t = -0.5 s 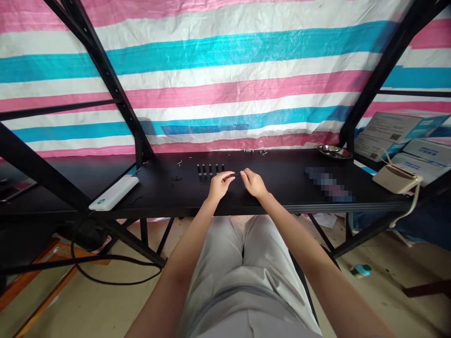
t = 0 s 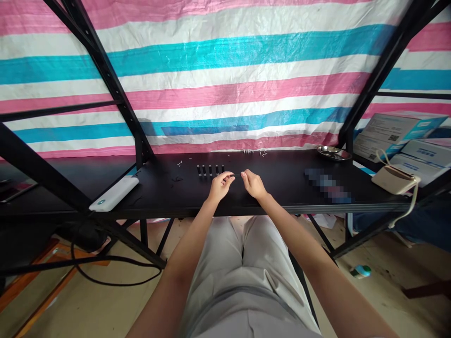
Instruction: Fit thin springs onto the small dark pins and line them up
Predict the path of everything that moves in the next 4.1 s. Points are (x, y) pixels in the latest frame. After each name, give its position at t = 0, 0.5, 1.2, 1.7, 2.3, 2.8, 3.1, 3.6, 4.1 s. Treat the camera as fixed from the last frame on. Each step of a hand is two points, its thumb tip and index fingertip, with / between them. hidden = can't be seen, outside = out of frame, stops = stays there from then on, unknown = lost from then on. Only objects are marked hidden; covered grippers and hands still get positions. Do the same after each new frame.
small dark pin: (232, 176) (232, 178) (230, 175) (225, 175) (235, 179) (268, 160) (267, 163) stops
right hand: (243, 174)/(243, 180) (241, 175)/(240, 179) (239, 176)/(234, 172) (241, 177)/(239, 176) (236, 183)/(234, 183) (266, 163)/(266, 163) (265, 167)/(266, 167) (269, 168)/(271, 168) (265, 172)/(266, 174)

